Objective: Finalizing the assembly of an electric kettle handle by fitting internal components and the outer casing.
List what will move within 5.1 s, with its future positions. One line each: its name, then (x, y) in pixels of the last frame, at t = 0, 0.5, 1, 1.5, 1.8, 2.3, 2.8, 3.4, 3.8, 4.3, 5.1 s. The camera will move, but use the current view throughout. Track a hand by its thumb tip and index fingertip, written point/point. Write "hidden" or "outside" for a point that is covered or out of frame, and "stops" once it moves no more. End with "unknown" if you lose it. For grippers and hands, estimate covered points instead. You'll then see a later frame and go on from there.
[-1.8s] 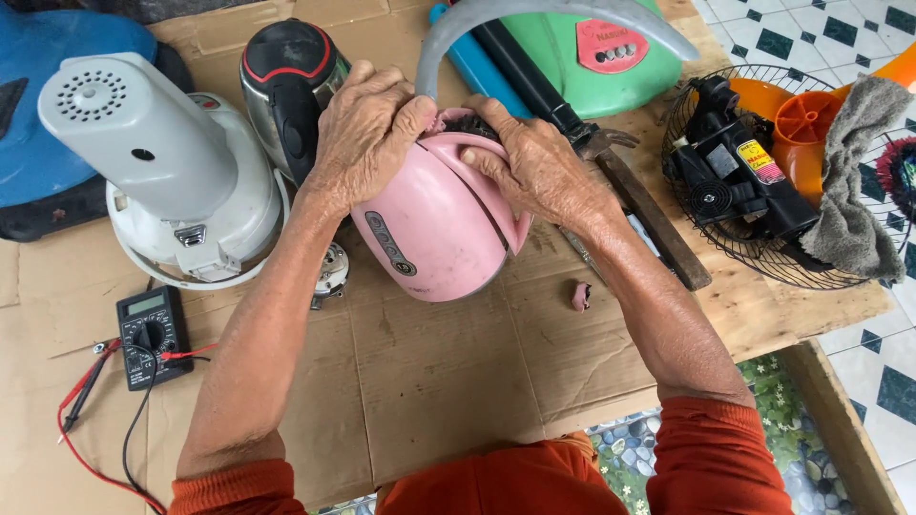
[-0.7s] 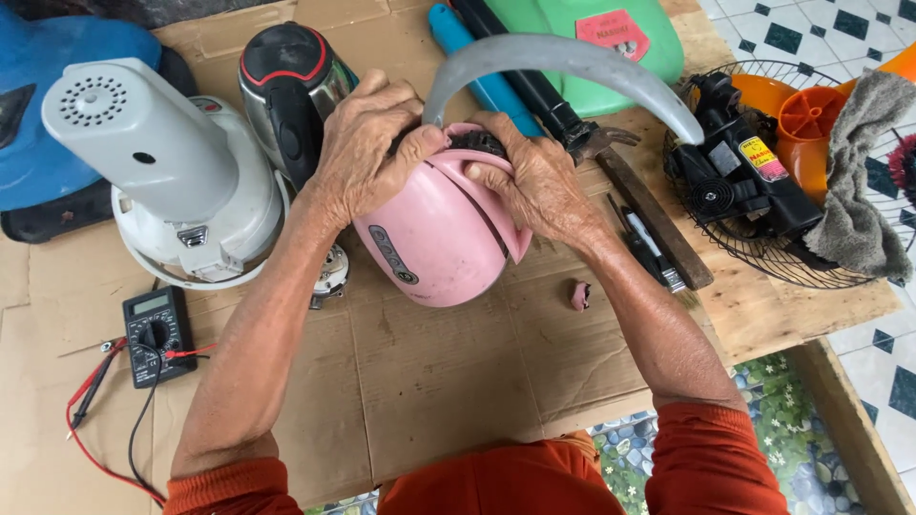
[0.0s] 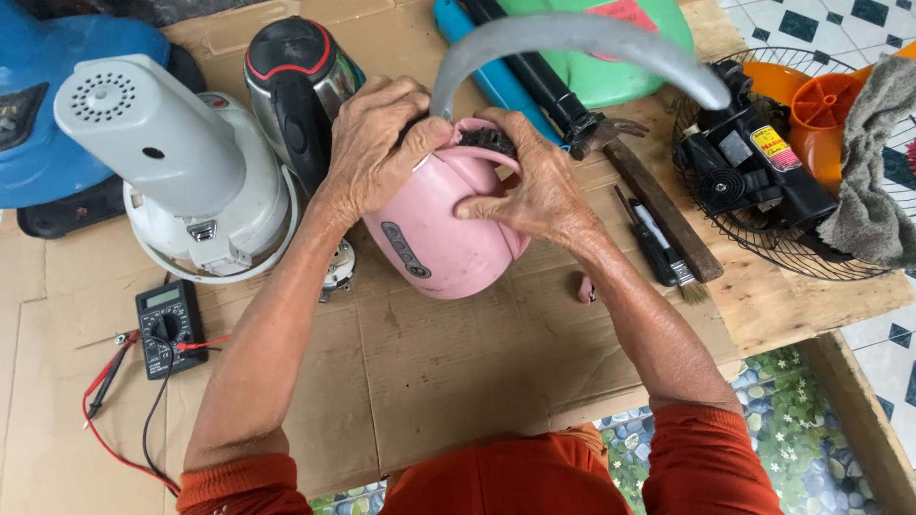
pink kettle body: (437, 222) (435, 218) (445, 214) (448, 212) (447, 209) (446, 206) (453, 222) (463, 245) (470, 240) stops
kettle lid with curved grey handle cover: (501, 36) (496, 11) (532, 14) (547, 42) (553, 22) (551, 20) (563, 86) (581, 110) outside hidden (392, 354)
pink plastic handle with switch: (498, 164) (497, 154) (513, 151) (520, 154) (521, 152) (522, 151) (528, 161) (539, 183) (553, 212) stops
left hand: (446, 123)/(442, 137) (447, 100)/(443, 131) (464, 92)/(457, 130) (494, 99)/(448, 138) (490, 82)/(446, 138) (492, 89)/(463, 141) (507, 142)/(455, 132) (511, 164)/(483, 144) (490, 129)/(472, 159) (380, 195)/(406, 198) (381, 400)/(361, 371)
right hand: (450, 217)/(474, 115) (451, 203)/(469, 110) (463, 199)/(477, 111) (475, 200)/(490, 108) (473, 198)/(483, 113) (477, 199)/(488, 111) (486, 208)/(498, 125) (490, 227)/(514, 142) (508, 248)/(537, 163) (519, 255)/(547, 174) (526, 265)/(553, 183)

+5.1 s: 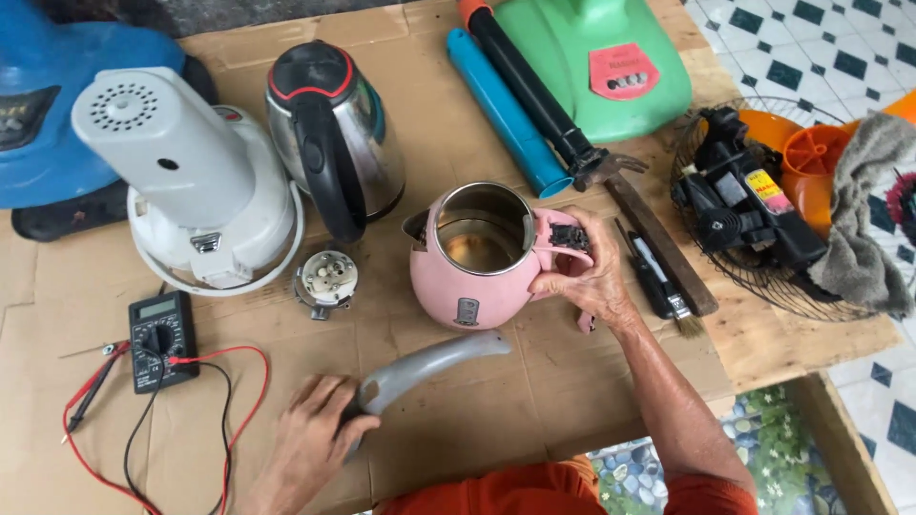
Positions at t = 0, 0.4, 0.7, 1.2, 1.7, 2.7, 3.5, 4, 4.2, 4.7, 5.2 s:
pink kettle body: (477, 260) (476, 261) (503, 254) (522, 265) (490, 262) (517, 277) (529, 281) (534, 287) (523, 283) (521, 288) (507, 286)
kettle lid with curved grey handle cover: (401, 376) (447, 391) stops
pink plastic handle with switch: (567, 246) (567, 247) (589, 256) (635, 311) (605, 327) (608, 304) (603, 325) (612, 351) (606, 356) (595, 365) (594, 359)
small white rubber seal: hidden hidden hidden (617, 324) (603, 326) (580, 296) (577, 306) (581, 332) hidden hidden hidden
left hand: (378, 422)/(358, 391) (467, 337)/(401, 211) (500, 325)/(451, 203) (526, 359)/(506, 250) (504, 332)/(546, 280) (509, 354)/(481, 219) (528, 301)/(512, 226) (569, 329)/(579, 301) (581, 347)/(584, 326) (569, 365)/(553, 357) (546, 341)/(544, 349)
right hand: (533, 292)/(563, 213) (533, 289)/(566, 212) (547, 297)/(587, 226) (613, 325)/(649, 270) (605, 309)/(610, 267) (551, 336)/(631, 261) (546, 346)/(615, 284) (551, 354)/(623, 308) (554, 357)/(614, 316) (567, 386)/(608, 329) (572, 382)/(611, 333)

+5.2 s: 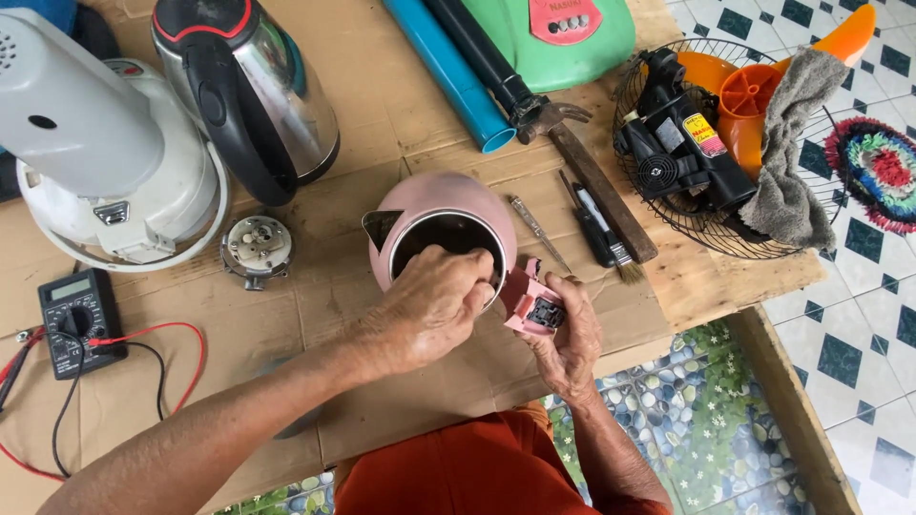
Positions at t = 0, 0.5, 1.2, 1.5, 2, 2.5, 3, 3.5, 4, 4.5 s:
pink kettle body: (444, 240) (441, 238) (428, 211) (435, 205) stops
pink plastic handle with switch: (535, 308) (528, 305) (517, 277) (526, 241) (543, 233) (555, 254) (558, 261) (552, 286) (556, 296) (556, 301)
small white rubber seal: hidden (492, 274) (477, 227) (480, 193) (504, 231) (520, 281) (527, 291) hidden hidden hidden
left hand: (483, 292)/(481, 300) (485, 272)/(480, 283) (471, 235)/(462, 238) (468, 200)/(460, 199) (501, 235)/(483, 243) (517, 285)/(522, 272) (523, 278)/(529, 272) (542, 257)/(538, 220) (538, 278)/(540, 254) (534, 288)/(534, 265)
right hand: (515, 331)/(551, 281) (510, 330)/(541, 277) (512, 304)/(530, 276) (514, 265)/(525, 225) (571, 221)/(545, 200) (582, 223)/(572, 206) (586, 220)/(559, 210) (563, 245)/(547, 222) (557, 239)/(532, 222) (556, 244)/(531, 232)

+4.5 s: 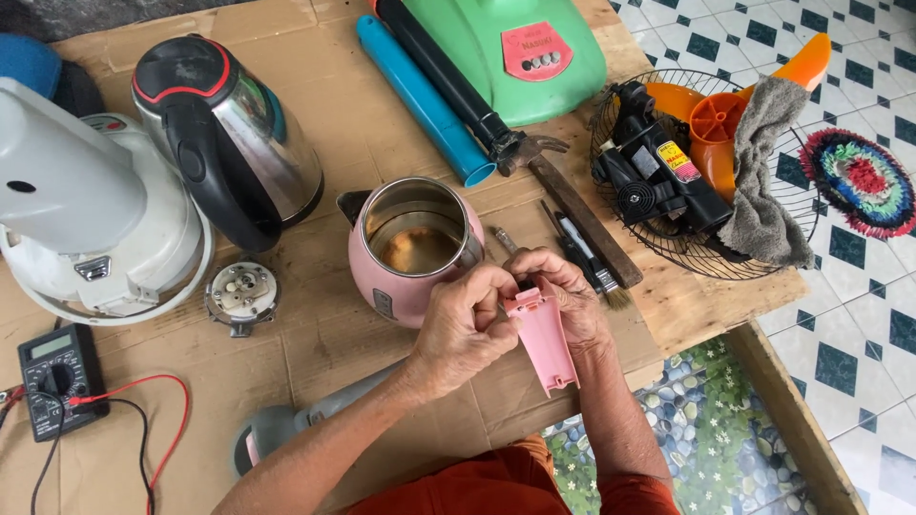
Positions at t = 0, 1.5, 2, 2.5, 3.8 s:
pink plastic handle with switch: (541, 336) (523, 341) (524, 347) (516, 351) (495, 342)
left hand: (518, 326)/(516, 302) (503, 311)/(502, 298) (502, 317)/(506, 309) (496, 310)/(502, 300) (480, 325)/(492, 312)
right hand: (538, 278)/(513, 267) (523, 307)/(503, 261) (528, 307)/(513, 279) (524, 306)/(513, 282) (492, 319)/(514, 272)

